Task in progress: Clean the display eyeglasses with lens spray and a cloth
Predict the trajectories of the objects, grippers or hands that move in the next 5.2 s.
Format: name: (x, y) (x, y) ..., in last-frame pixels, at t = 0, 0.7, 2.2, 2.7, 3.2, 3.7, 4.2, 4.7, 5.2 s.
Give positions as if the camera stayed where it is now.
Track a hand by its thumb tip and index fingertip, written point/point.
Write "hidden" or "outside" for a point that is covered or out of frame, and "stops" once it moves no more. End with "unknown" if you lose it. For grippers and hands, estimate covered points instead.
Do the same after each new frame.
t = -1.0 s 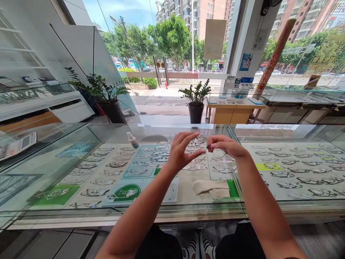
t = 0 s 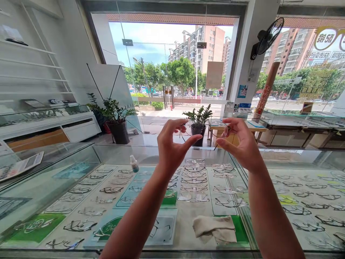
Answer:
left hand: (202, 136)/(188, 122) (196, 132)/(189, 120) (199, 133)/(185, 124) (199, 133)/(186, 123) (198, 132)/(187, 123) (194, 130)/(186, 122) (194, 131)/(184, 123) (200, 134)/(186, 124) (200, 134)/(186, 125)
right hand: (216, 140)/(223, 122) (215, 133)/(224, 124) (217, 133)/(223, 121) stops

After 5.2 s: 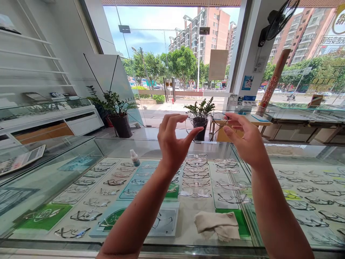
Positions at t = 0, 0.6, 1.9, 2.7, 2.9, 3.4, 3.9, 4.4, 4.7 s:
left hand: (203, 128)/(188, 118) (195, 126)/(184, 113) (194, 124)/(183, 111) (197, 125)/(187, 111) (199, 125)/(188, 114) (199, 125)/(187, 112) (195, 123)/(181, 109) (195, 124)/(183, 110) (198, 126)/(184, 109)
right hand: (225, 127)/(224, 114) (222, 126)/(221, 113) (220, 128)/(224, 114) (221, 127)/(220, 114) (222, 125)/(224, 112) (221, 125)/(225, 111) (230, 121)/(232, 112) (234, 118)/(230, 117) (234, 118)/(230, 118)

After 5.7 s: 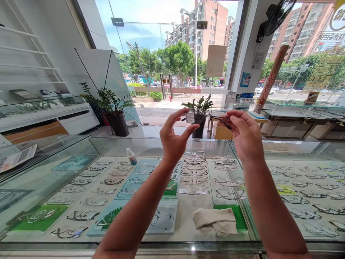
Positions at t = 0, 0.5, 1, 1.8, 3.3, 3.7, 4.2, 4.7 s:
thin dark-rimmed eyeglasses with tag: (208, 118) (215, 139) (212, 128) (218, 142) hidden hidden hidden hidden
thin metal-rimmed eyeglasses with tag: hidden hidden hidden hidden hidden (228, 158) (198, 157) (198, 154)
left hand: (198, 125)/(187, 109) (206, 140)/(202, 119) (207, 131)/(207, 133) (217, 143)/(215, 146) (223, 165)/(223, 165) (227, 162)/(226, 163) (200, 157)/(197, 159) (199, 157)/(197, 158)
right hand: (232, 117)/(227, 115) (217, 133)/(215, 134) (213, 128)/(213, 130) (241, 144)/(241, 140) (250, 157)/(250, 153) (250, 157)/(250, 153) (251, 156)/(252, 153) (220, 155)/(217, 155)

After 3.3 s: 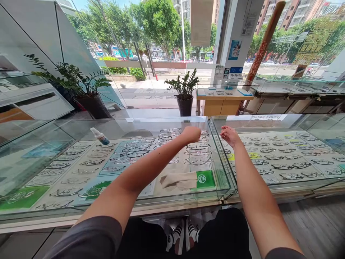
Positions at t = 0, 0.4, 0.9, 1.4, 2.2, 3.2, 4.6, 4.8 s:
thin metal-rimmed eyeglasses with tag: hidden (201, 133) (164, 133) (163, 130) (167, 133) (167, 134) stops
left hand: (197, 140)/(198, 140) (199, 138)/(199, 138) (165, 133)/(165, 135) (162, 133)/(164, 134) (166, 137)/(167, 139) stops
right hand: (222, 131)/(223, 128) (221, 131)/(223, 128) (222, 131)/(225, 128) (186, 130)/(186, 131) (167, 141)/(169, 143) (173, 140)/(168, 135) (175, 139)/(167, 134) (175, 139)/(167, 134)

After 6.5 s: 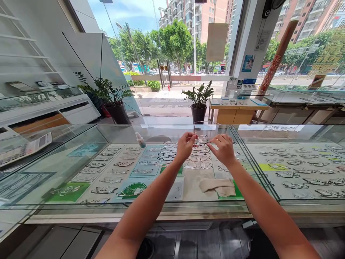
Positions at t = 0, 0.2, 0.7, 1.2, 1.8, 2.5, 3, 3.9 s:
thin metal-rimmed eyeglasses with tag: (198, 137) (196, 136) (205, 138) (206, 138) (222, 135) (203, 134) (201, 140) (206, 136)
small lens spray bottle: (140, 140) (140, 140) (140, 140) (140, 140) (140, 139) (179, 136) (186, 139) (193, 142)
left hand: (198, 135)/(196, 138) (195, 133)/(194, 135) (205, 139)/(202, 142) (203, 137)/(205, 137) (144, 136)/(139, 137) (175, 124)/(183, 139) (189, 132)/(191, 141) (199, 140)/(197, 146)
right hand: (208, 144)/(210, 143) (208, 145)/(211, 145) (203, 148)/(203, 139) (209, 143)/(206, 140) (220, 137)/(216, 138) (203, 132)/(199, 137) (200, 141)/(195, 146) (208, 135)/(202, 139)

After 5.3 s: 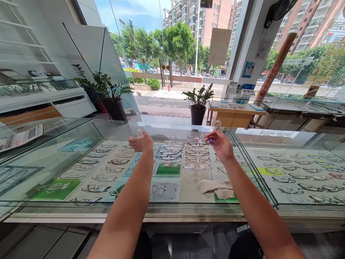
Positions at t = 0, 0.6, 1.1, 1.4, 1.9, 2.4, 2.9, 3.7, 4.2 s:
thin metal-rimmed eyeglasses with tag: (213, 134) (222, 128) (221, 129) (221, 130) (220, 130) (218, 131) (218, 131) (205, 139) (203, 140)
beige cleaning cloth: (216, 188) (219, 188) (213, 188) (214, 188) (207, 179) (206, 146) (201, 146) (191, 141) (193, 138)
left hand: (144, 134)/(134, 136) (220, 195)/(221, 184) (212, 188)/(216, 186) (216, 176)/(211, 176) (216, 171)/(213, 166) (204, 146)/(206, 140) (196, 138)/(195, 129) (191, 131)/(188, 130) (193, 132)/(190, 131)
right hand: (217, 133)/(211, 135) (224, 128)/(219, 129) (223, 128)/(218, 130) (224, 129)/(218, 130) (223, 128)/(218, 130) (218, 129)/(213, 131) (216, 130)/(211, 133) (206, 138)/(201, 143) (203, 139)/(198, 145)

